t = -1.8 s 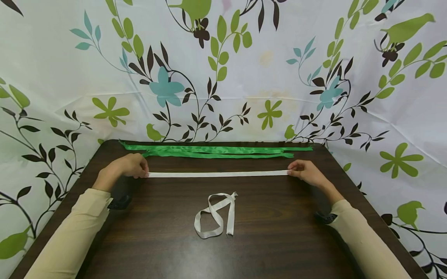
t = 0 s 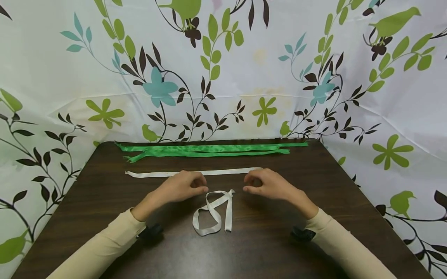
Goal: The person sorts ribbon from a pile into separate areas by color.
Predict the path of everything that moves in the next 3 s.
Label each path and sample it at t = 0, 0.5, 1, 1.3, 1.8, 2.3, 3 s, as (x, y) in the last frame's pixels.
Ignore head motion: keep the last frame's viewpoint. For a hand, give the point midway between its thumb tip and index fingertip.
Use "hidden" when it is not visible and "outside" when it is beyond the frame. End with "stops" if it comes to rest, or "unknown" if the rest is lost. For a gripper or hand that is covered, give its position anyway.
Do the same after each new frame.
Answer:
white ribbon: (210, 208) (210, 208) (208, 205) (204, 202) (201, 184) (215, 175) (212, 174)
left hand: (203, 189) (211, 200) (210, 197) (203, 194) (194, 188) (179, 182) (151, 181)
right hand: (243, 188) (226, 199) (225, 196) (230, 191) (243, 178) (265, 171) (274, 173)

